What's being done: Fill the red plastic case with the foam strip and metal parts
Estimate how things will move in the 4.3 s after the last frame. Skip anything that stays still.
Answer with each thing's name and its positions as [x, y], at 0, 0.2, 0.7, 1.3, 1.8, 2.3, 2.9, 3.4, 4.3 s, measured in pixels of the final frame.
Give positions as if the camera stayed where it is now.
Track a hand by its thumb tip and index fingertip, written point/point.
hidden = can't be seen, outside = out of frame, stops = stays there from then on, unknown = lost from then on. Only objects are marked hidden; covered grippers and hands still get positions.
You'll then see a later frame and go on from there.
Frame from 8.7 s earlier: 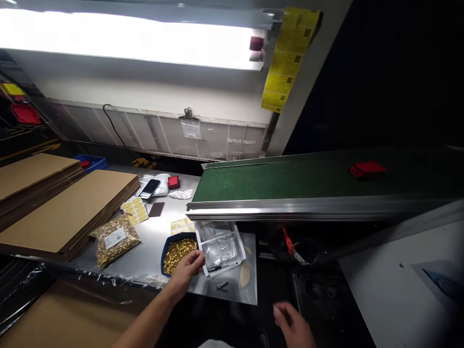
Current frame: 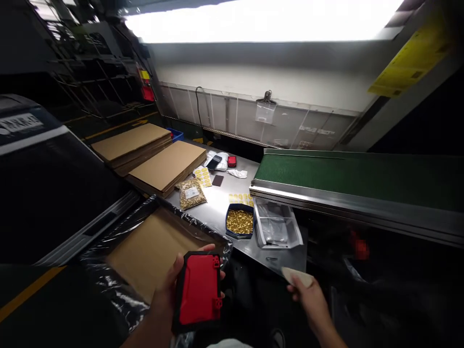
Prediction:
red and black plastic case: [199, 289] [218, 294] outside [294, 344] [288, 312] [269, 294] [275, 279] [304, 291] [300, 287]
beige foam piece: [288, 279] [281, 294] outside [330, 338] [327, 297] [310, 272] [296, 261] stops
left hand: [184, 253]/[211, 249] [207, 254]/[229, 256] [255, 289]/[277, 295] [264, 274]/[287, 302] [262, 260]/[283, 268] [244, 257]/[265, 256] [288, 304]/[246, 248] unknown

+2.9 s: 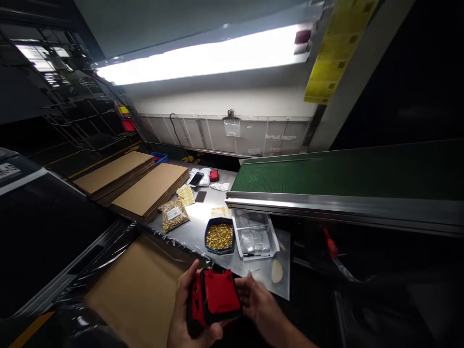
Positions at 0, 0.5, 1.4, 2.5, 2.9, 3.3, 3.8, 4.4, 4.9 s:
red and black plastic case: [215, 298] [239, 307] [219, 303] [173, 332] [201, 328] [228, 324] [224, 331] [222, 336] [222, 343]
metal nail clipper: [253, 270] hidden hidden [251, 275] [238, 263] [258, 291] [250, 295] [246, 301] [265, 276]
right hand: [250, 274]/[238, 280] [248, 280]/[240, 270] [236, 310]/[232, 272] [250, 276]/[249, 274] [243, 268]/[242, 264] [264, 303]/[265, 282] [252, 302]/[260, 289] [250, 311]/[255, 295] [265, 291]/[271, 280]

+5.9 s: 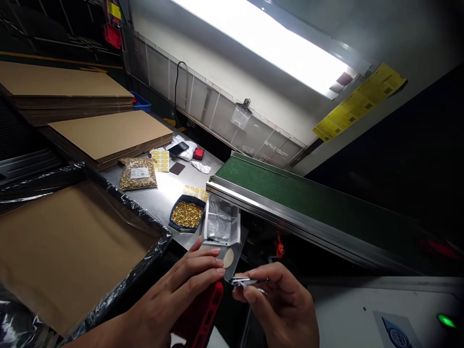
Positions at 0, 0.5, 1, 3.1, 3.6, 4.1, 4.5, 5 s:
red and black plastic case: [202, 315] [205, 317] [207, 314] hidden hidden [128, 308] [147, 298] [153, 302]
metal nail clipper: [247, 282] [242, 292] [239, 290] [218, 272] [211, 255] [206, 254] [156, 266] [155, 270]
right hand: [251, 287]/[251, 278] [244, 304]/[242, 284] [246, 299]/[247, 285] [222, 266]/[219, 275] [212, 258]/[210, 254] [208, 256]/[207, 255] [156, 280]/[154, 271] [158, 276]/[155, 276]

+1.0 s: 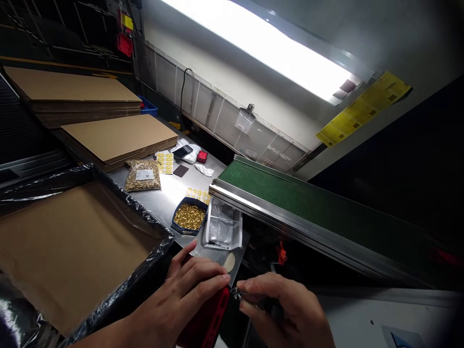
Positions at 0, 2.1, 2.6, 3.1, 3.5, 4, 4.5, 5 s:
red and black plastic case: [209, 318] hidden hidden [129, 309] [149, 300] [155, 303] [165, 310] [171, 308]
metal nail clipper: [241, 295] [219, 277] [213, 258] [208, 258] [159, 268] [157, 272] [171, 271] [175, 274]
right hand: [248, 304]/[249, 290] [224, 270]/[220, 279] [213, 261]/[211, 257] [209, 259]/[209, 259] [159, 282]/[157, 272] [161, 278]/[158, 277] [177, 276]/[170, 266] [185, 276]/[176, 269]

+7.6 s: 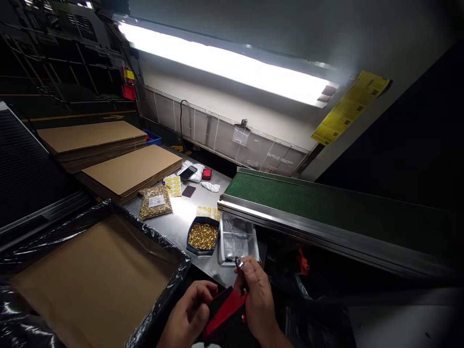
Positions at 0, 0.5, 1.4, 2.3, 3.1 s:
red and black plastic case: [224, 314] [216, 313] [213, 346] outside outside
metal nail clipper: [239, 264] [253, 278] [248, 282] [247, 299] [247, 305]
left hand: [208, 302]/[215, 300] outside/[219, 274] outside/[220, 300] outside/[225, 300] outside/[231, 303]
right hand: [246, 263]/[236, 277] [263, 284]/[244, 277] [252, 285]/[241, 282] [251, 311]/[249, 291] [255, 317]/[254, 301]

